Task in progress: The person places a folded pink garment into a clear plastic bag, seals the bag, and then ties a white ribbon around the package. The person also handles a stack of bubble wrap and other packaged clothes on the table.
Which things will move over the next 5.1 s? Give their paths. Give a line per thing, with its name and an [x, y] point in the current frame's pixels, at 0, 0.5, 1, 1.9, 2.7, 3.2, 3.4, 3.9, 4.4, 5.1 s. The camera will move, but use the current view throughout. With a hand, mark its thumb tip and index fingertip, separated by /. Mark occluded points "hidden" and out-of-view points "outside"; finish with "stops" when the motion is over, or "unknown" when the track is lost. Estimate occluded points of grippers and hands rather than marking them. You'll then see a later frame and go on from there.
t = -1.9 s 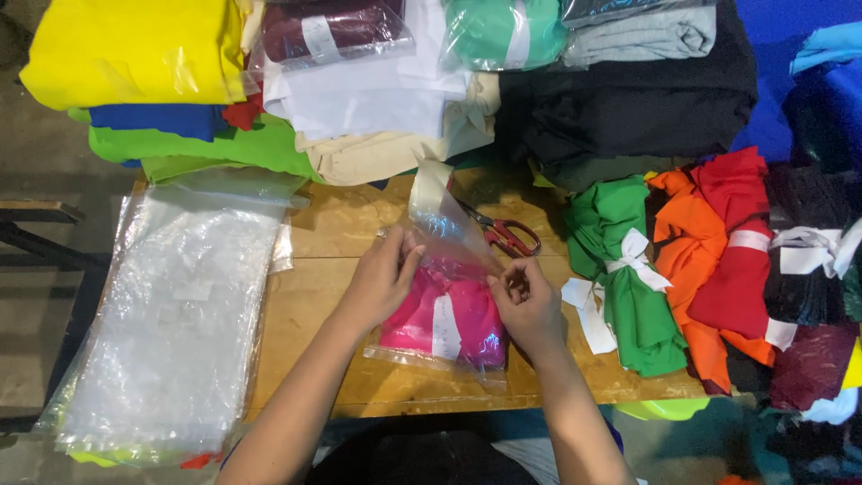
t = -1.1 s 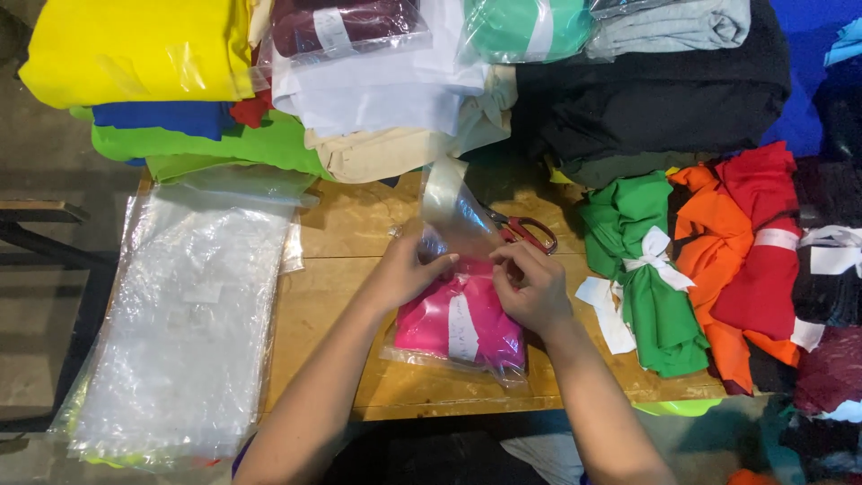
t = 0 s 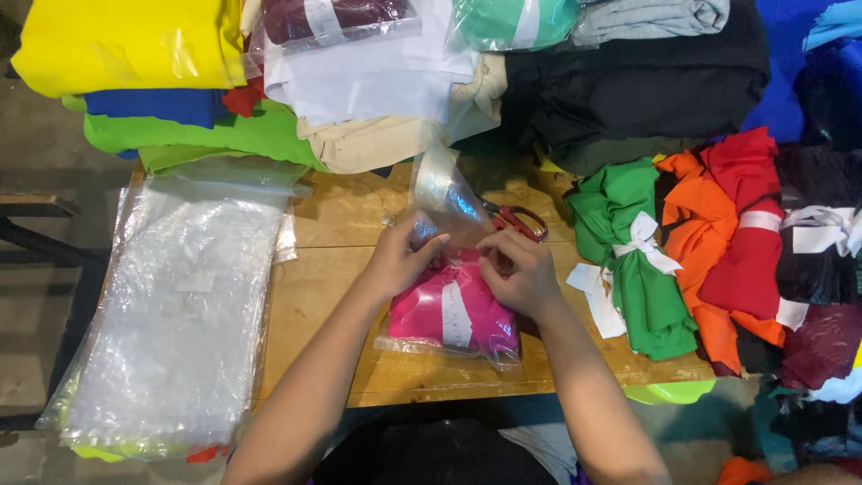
clear plastic bag with folded pink garment: [451, 286] [450, 287] [451, 287] [454, 285] [450, 281] [449, 271] [451, 269] [459, 265] [468, 268] [451, 273]
left hand: [448, 238]/[443, 244] [445, 232]/[439, 239] [448, 230]/[438, 237] [444, 228]/[438, 232] [452, 269]/[451, 235] [447, 275]/[451, 247] [445, 266]/[453, 247] [444, 246]/[426, 222] [454, 252]/[444, 246] [444, 242]/[438, 232]
right hand: [478, 255]/[477, 252] [460, 263]/[455, 246] [460, 269]/[463, 213] [466, 256]/[465, 248] [470, 236]/[475, 242] [507, 211]/[508, 215] [505, 208]/[505, 213] [532, 205]/[524, 203] [543, 200]/[536, 198] [447, 250]/[445, 245]

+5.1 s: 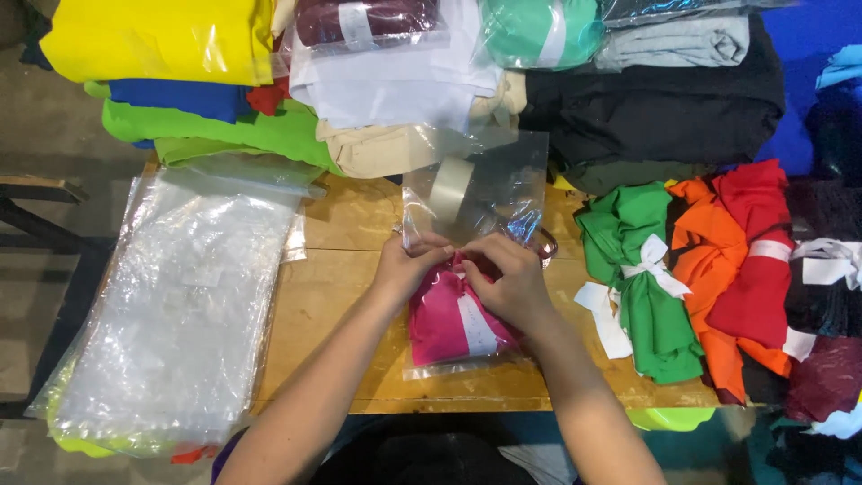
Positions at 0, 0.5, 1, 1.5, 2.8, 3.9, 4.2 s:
left hand: [456, 252]/[450, 241] [451, 247]/[451, 237] [456, 249]/[456, 243] [455, 249]/[453, 244] [454, 242]/[456, 242] [461, 249]/[462, 261] [458, 249]/[463, 257]

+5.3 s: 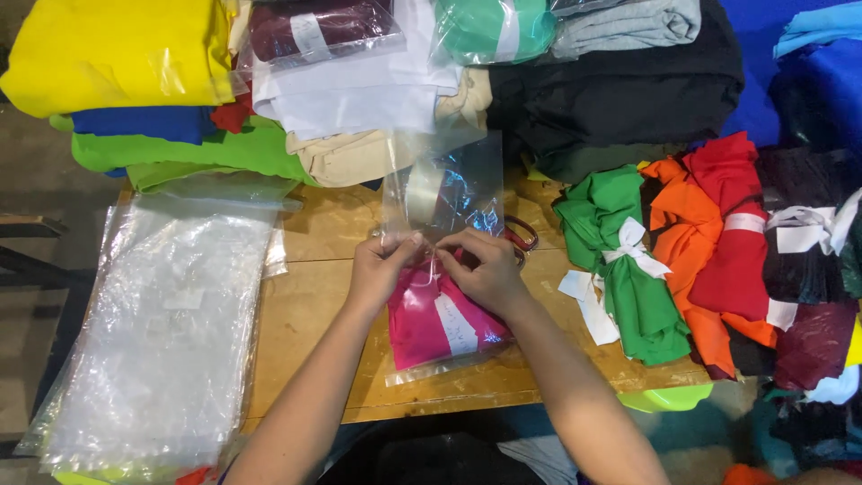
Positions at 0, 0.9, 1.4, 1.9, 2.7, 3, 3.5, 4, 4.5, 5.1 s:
left hand: [424, 237]/[426, 237] [432, 238]/[437, 241] [415, 234]/[423, 239] [425, 252]/[416, 223] [421, 250]/[412, 230] [436, 267]/[412, 222] [427, 265]/[417, 224] [431, 252]/[427, 242] stops
right hand: [438, 247]/[436, 247] [438, 255]/[443, 256] [455, 246]/[453, 250] [433, 255]/[436, 249] [460, 248]/[460, 251] [454, 239]/[450, 244] [437, 259]/[436, 253] [436, 259]/[430, 254] stops

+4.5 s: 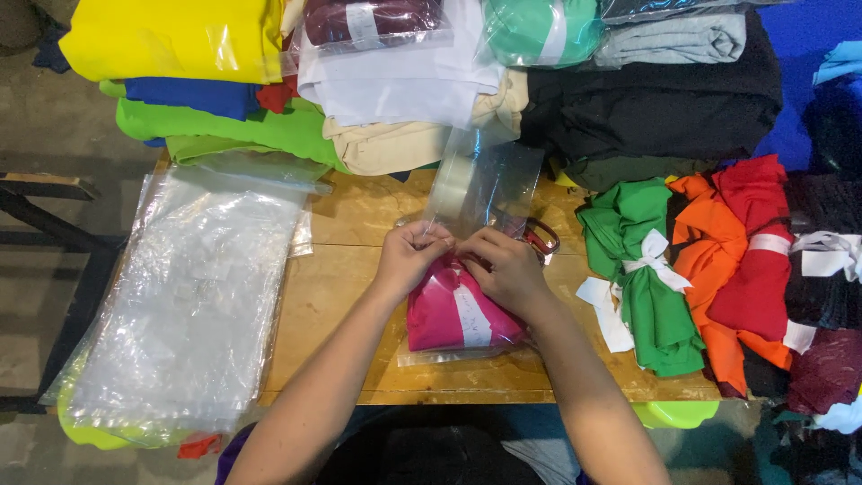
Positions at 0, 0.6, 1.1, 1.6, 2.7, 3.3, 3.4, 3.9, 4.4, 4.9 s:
clear plastic bag with folded pink garment: [466, 280] [466, 279] [466, 281] [466, 281] [482, 286] [454, 292] stops
left hand: [454, 245]/[453, 236] [452, 245]/[451, 234] [452, 242]/[451, 232] [450, 239]/[447, 229] [481, 330]/[464, 275] [462, 299]/[471, 275] [463, 302]/[472, 273] [463, 309]/[469, 276] [469, 323]/[472, 271] [467, 326]/[471, 267]
right hand: [461, 257]/[455, 250] [461, 255]/[453, 250] [461, 256]/[455, 252] [464, 251]/[454, 248] [485, 268]/[478, 257] [517, 277]/[525, 248] [501, 273]/[495, 250] [484, 283]/[478, 276] [476, 284]/[472, 282] [476, 278]/[473, 278]

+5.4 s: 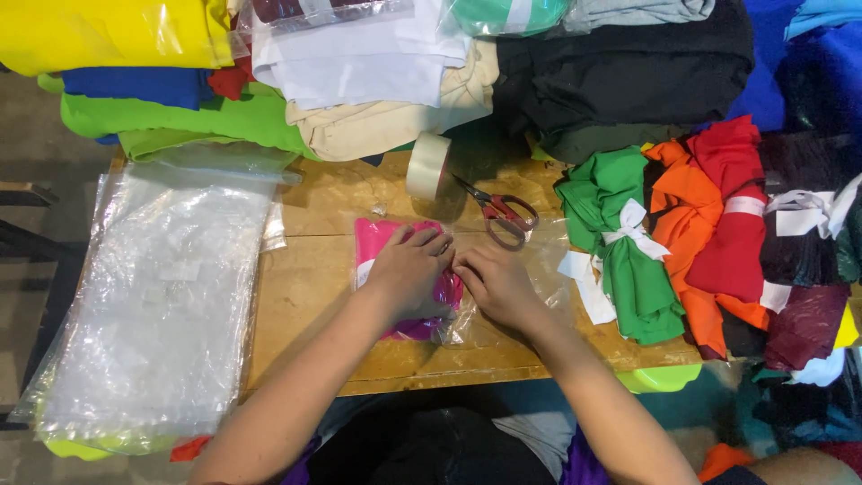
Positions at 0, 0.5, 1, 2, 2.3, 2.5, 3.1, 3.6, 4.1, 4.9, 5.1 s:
left hand: [450, 312]/[452, 250] [449, 314]/[452, 252] [447, 316]/[452, 251] [462, 288]/[447, 258] [452, 280]/[451, 262] [452, 288]/[457, 257] stops

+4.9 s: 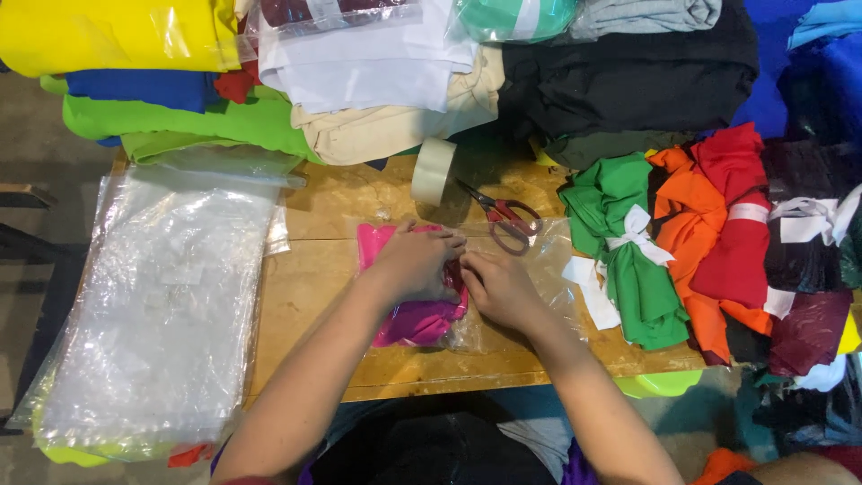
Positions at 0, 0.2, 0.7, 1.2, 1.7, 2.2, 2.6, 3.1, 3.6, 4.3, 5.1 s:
right hand: [464, 271]/[458, 274] [468, 271]/[460, 267] [459, 279]/[458, 277] [462, 279]/[465, 276] [468, 274]/[466, 269] [464, 275]/[463, 271] [464, 282]/[466, 273] [474, 291]/[474, 276] [462, 280]/[464, 271] [465, 291]/[469, 278] [462, 284]/[468, 278]

